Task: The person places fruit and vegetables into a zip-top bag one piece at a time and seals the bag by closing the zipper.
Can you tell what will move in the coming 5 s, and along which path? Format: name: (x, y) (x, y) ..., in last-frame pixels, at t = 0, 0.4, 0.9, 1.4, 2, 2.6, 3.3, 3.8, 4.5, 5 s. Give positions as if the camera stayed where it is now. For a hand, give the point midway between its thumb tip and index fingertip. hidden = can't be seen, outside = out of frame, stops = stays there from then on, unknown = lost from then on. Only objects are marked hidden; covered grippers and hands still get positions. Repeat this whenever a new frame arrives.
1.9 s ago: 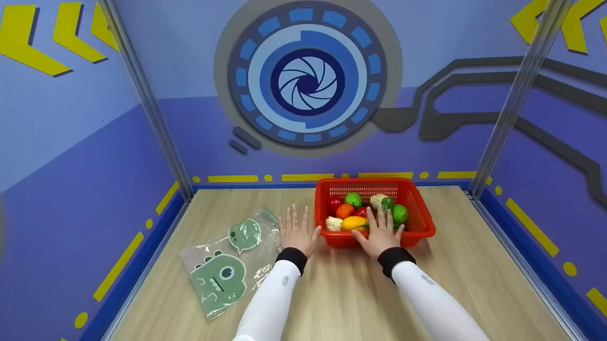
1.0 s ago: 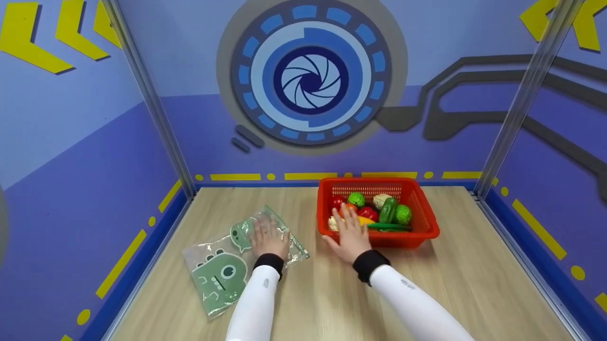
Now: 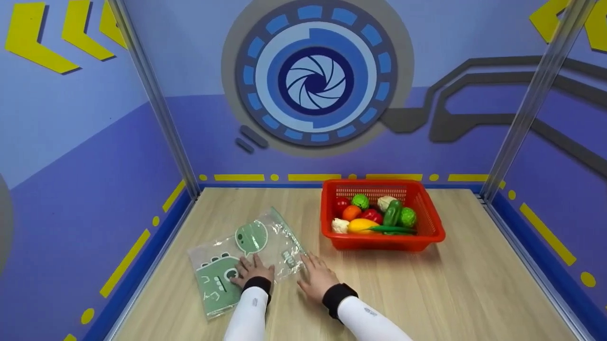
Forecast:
clear zip-top bag with green dinosaur print: (246, 260) (252, 261) (258, 268) (263, 281) (262, 285) (262, 285) (264, 283) (268, 280) (270, 277) (272, 274)
left hand: (267, 263) (270, 271) (283, 267) (296, 282) (313, 278) (320, 277) (318, 274) (320, 262) (308, 250) (293, 241)
right hand: (304, 270) (307, 281) (315, 295) (324, 313) (323, 318) (326, 323) (325, 290) (323, 260) (322, 267) (327, 270)

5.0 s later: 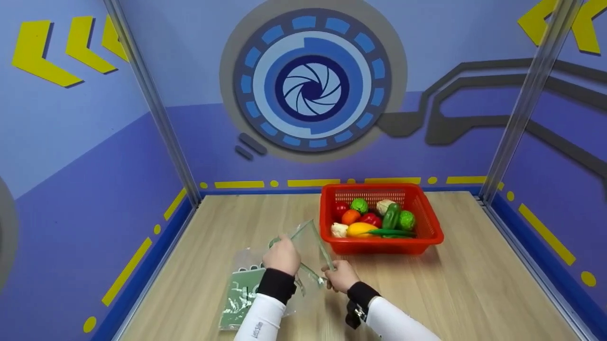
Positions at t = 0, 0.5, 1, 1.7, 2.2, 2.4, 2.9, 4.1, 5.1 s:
clear zip-top bag with green dinosaur print: (271, 278) (269, 276) (272, 273) (272, 272) (272, 271) (272, 270) (275, 268) stops
red plastic basket: (379, 219) (379, 219) (379, 219) (379, 219) (380, 218) (380, 223) (380, 237) (382, 255) (382, 253)
left hand: (292, 246) (295, 242) (300, 239) (298, 238) (298, 238) (300, 237) (305, 234) (312, 241) (312, 243)
right hand: (327, 274) (323, 269) (344, 245) (369, 241) (370, 246) (369, 250) (370, 269) (366, 295) (386, 238)

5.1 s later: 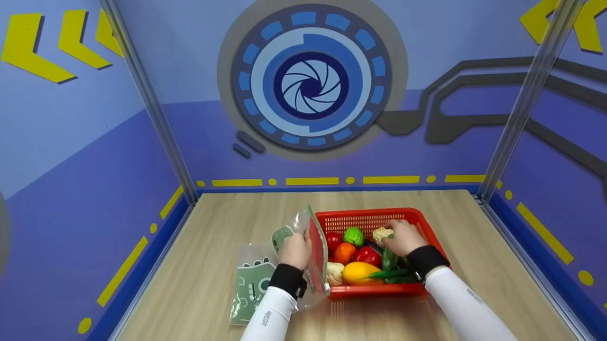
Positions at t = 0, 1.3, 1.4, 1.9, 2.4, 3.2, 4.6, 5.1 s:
dark green toy cucumber: (389, 257) (390, 255) (390, 254) (389, 251) (388, 248) (356, 221) hidden hidden
right hand: (386, 238) (385, 247) (385, 245) (389, 224) (384, 238) (354, 212) (313, 234) (313, 233)

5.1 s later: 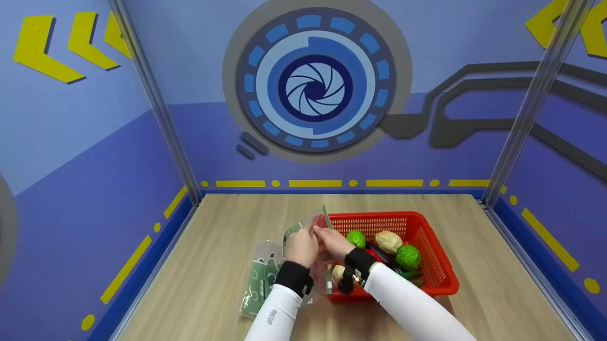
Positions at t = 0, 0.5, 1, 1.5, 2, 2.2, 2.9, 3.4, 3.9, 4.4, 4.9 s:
round green toy cabbage: (408, 258) (408, 258) hidden hidden hidden hidden (402, 246) (393, 228) (365, 223) (333, 234) (323, 248)
right hand: (315, 235) (339, 221) (372, 221) (391, 235) (400, 259) (402, 262) (401, 240) (389, 225) (359, 220) (330, 230) (321, 231)

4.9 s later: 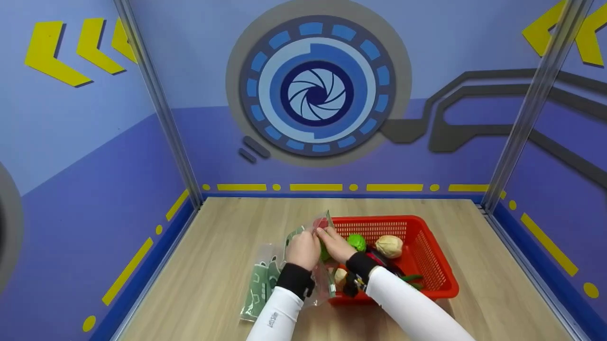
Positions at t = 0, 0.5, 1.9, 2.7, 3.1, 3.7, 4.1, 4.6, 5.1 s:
long green toy chili pepper: (411, 278) (411, 278) (411, 278) (411, 278) (394, 274) (400, 237) (395, 232) (359, 226) (336, 236)
right hand: (322, 234) (315, 236) (336, 231) (377, 280) (389, 281) (388, 237) (385, 217) (362, 212) (327, 244)

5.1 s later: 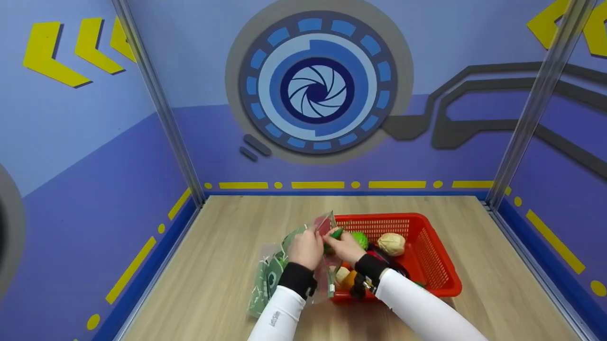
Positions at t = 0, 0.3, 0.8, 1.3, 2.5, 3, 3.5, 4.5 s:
right hand: (328, 242) (323, 251) (321, 255) (324, 252) (386, 236) (396, 241) (398, 248) (400, 244)

